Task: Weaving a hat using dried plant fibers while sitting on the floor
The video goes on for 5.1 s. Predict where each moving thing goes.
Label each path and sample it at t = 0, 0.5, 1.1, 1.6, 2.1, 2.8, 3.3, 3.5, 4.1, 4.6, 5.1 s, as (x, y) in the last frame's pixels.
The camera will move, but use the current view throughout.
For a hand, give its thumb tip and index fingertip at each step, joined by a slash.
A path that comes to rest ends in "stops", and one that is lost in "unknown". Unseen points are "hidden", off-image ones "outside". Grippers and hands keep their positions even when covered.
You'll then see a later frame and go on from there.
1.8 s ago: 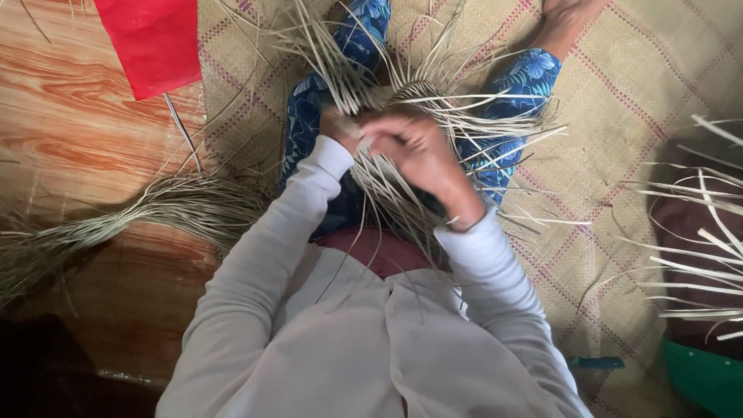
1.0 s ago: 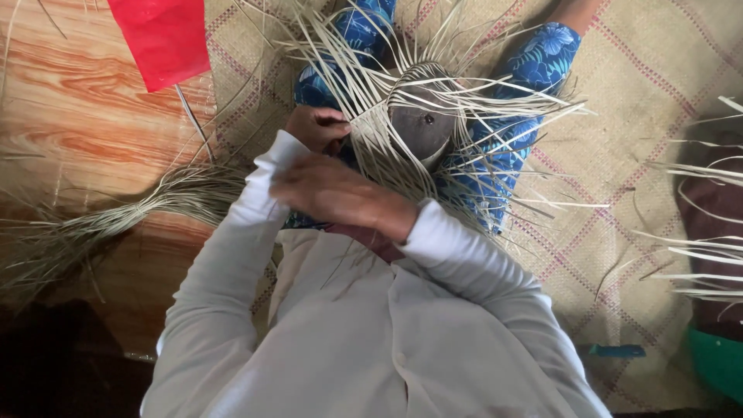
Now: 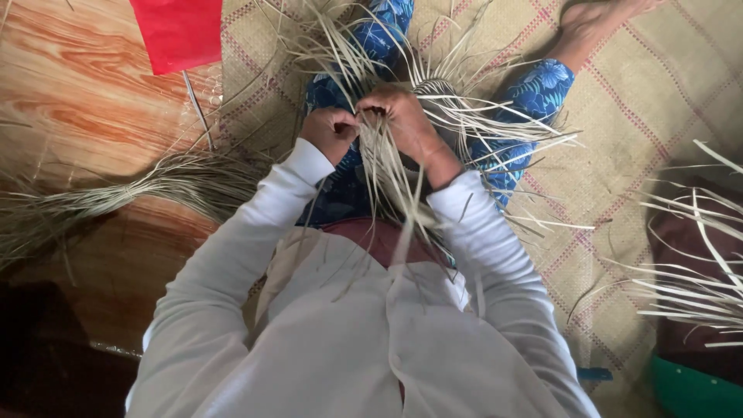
left hand: (350, 129)/(355, 125) (354, 131)/(355, 125) (354, 130)/(354, 126) (362, 131)/(359, 124) (361, 136)/(362, 121) (365, 124)/(363, 119) (366, 127)/(368, 120) (369, 129)/(369, 120) (370, 129)/(367, 120) (367, 128)/(368, 118) (369, 129)/(360, 134)
right hand: (359, 113)/(354, 115) (361, 119)/(359, 118) (371, 130)/(360, 127) (362, 106)/(361, 91) (385, 125)/(372, 127) (382, 135)/(373, 124) (350, 90)/(344, 90) (358, 72)/(355, 70) (377, 107)/(378, 105) (364, 100)/(358, 100) (382, 139)/(382, 142)

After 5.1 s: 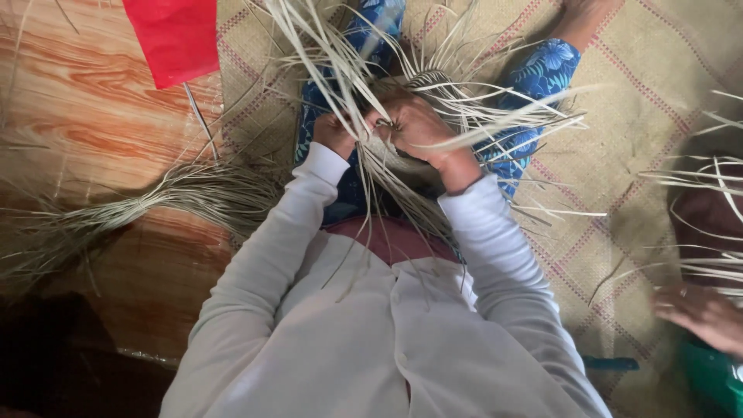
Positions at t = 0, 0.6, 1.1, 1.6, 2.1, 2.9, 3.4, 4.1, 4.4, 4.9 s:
left hand: (366, 125)/(358, 130) (367, 113)/(366, 101) (374, 118)/(374, 117) (366, 113)/(372, 99) (369, 117)/(369, 112) (369, 116)/(368, 111) (374, 113)/(371, 110) (371, 116)/(373, 96) (374, 108)/(373, 107) (370, 103)/(372, 98)
right hand: (375, 132)/(375, 135) (373, 109)/(370, 95) (371, 81)/(357, 74) (382, 108)/(373, 94) (385, 114)/(379, 109) (390, 117)/(385, 115) (385, 102)/(382, 103) (384, 96)/(382, 91) (399, 119)/(383, 107) (406, 49)/(402, 48)

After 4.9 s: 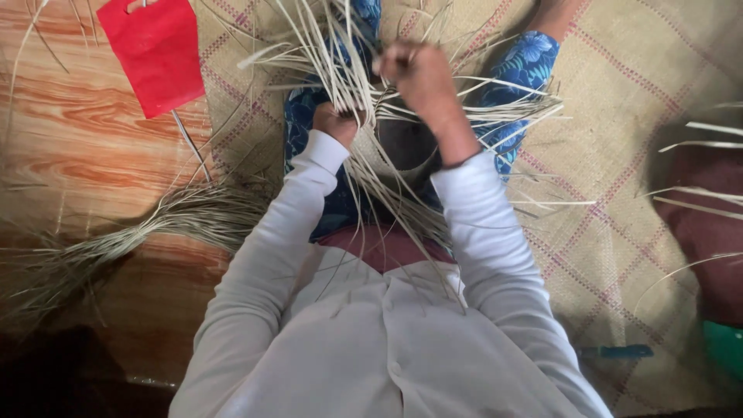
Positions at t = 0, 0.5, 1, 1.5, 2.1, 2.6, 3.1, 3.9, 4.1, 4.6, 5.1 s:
left hand: (357, 113)/(358, 108) (357, 107)/(352, 112) (367, 110)/(362, 112) (359, 108)/(359, 109) (367, 109)/(361, 107) (273, 22)/(283, 29) (376, 120)/(365, 117) (371, 113)/(366, 103) (370, 115)/(365, 110) (372, 112)/(366, 103) (353, 125)/(346, 118)
right hand: (378, 60)/(375, 59) (381, 94)/(372, 94) (396, 111)/(391, 111) (381, 75)/(377, 74) (368, 112)/(359, 110) (396, 199)/(384, 200) (390, 195)/(393, 199) (375, 111)/(371, 106) (373, 113)/(368, 100) (375, 113)/(367, 105) (292, 195)/(281, 193)

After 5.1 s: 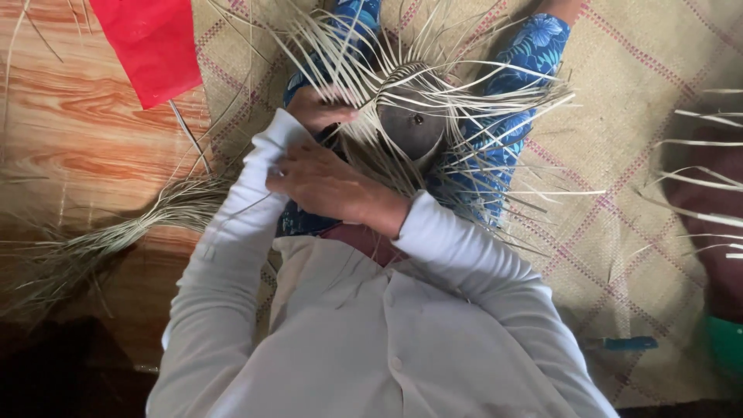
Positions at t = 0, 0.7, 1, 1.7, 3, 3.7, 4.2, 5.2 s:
partly woven straw hat on a dark round mold: (402, 122) (401, 116) (392, 119) stops
left hand: (352, 111)/(345, 104) (333, 123)/(333, 116) (333, 123)/(330, 116) (329, 125)/(332, 117) (327, 121)/(331, 116) (329, 121)/(331, 117) (335, 117)/(335, 114) (336, 116)/(338, 111)
right hand: (287, 185)/(275, 182) (327, 154)/(315, 141) (406, 150)/(404, 112) (355, 128)/(347, 101) (322, 110)/(324, 102) (340, 114)/(330, 111) (322, 87)/(319, 86) (335, 90)/(325, 89)

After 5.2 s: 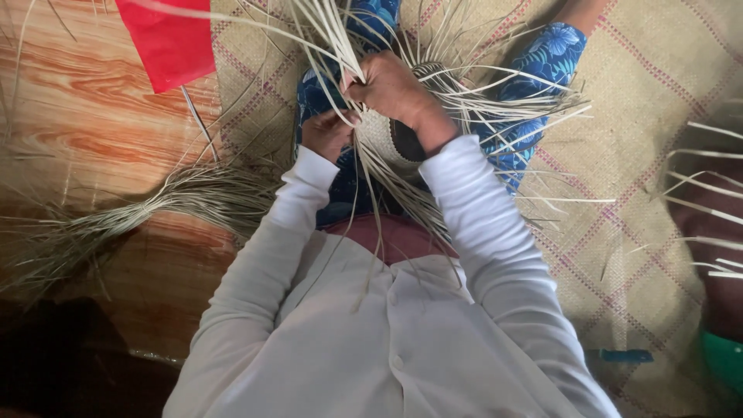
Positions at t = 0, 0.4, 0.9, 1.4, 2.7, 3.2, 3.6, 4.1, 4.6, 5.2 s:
left hand: (351, 119)/(353, 114) (354, 115)/(351, 109) (357, 118)/(355, 111) (359, 116)/(355, 114) (360, 112)/(360, 110) (361, 113)/(358, 107) (361, 114)/(361, 114) (363, 114)/(366, 107) (364, 110)/(365, 112) (368, 106)/(367, 97)
right hand: (353, 93)/(343, 93) (351, 100)/(355, 95) (360, 88)/(348, 91) (363, 107)/(357, 103) (377, 120)/(381, 117) (364, 94)/(369, 96) (381, 116)/(384, 120) (372, 104)/(370, 101) (381, 103)/(375, 99) (385, 105)/(373, 97)

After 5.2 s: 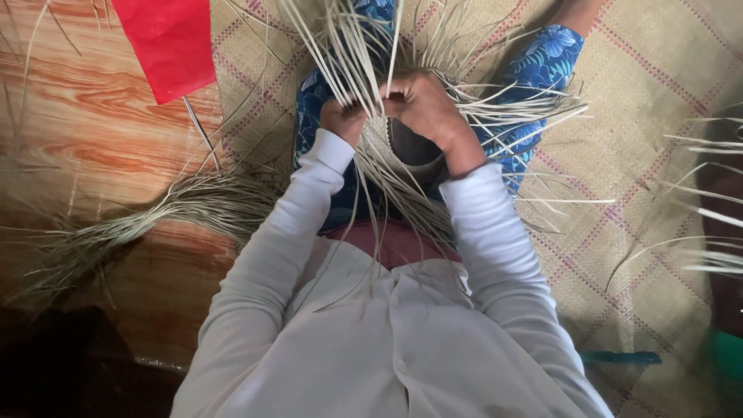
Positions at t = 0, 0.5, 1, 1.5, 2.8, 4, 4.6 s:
left hand: (367, 110)/(366, 101) (369, 110)/(372, 89) (376, 99)/(374, 90) (377, 97)/(375, 92) (384, 93)/(378, 88) (379, 97)/(377, 95) (377, 102)/(373, 98)
right hand: (383, 108)/(372, 100) (379, 86)/(385, 75) (392, 97)/(379, 90) (393, 88)/(387, 90) (386, 189)/(384, 190) (386, 60)/(378, 52) (366, 127)/(361, 132)

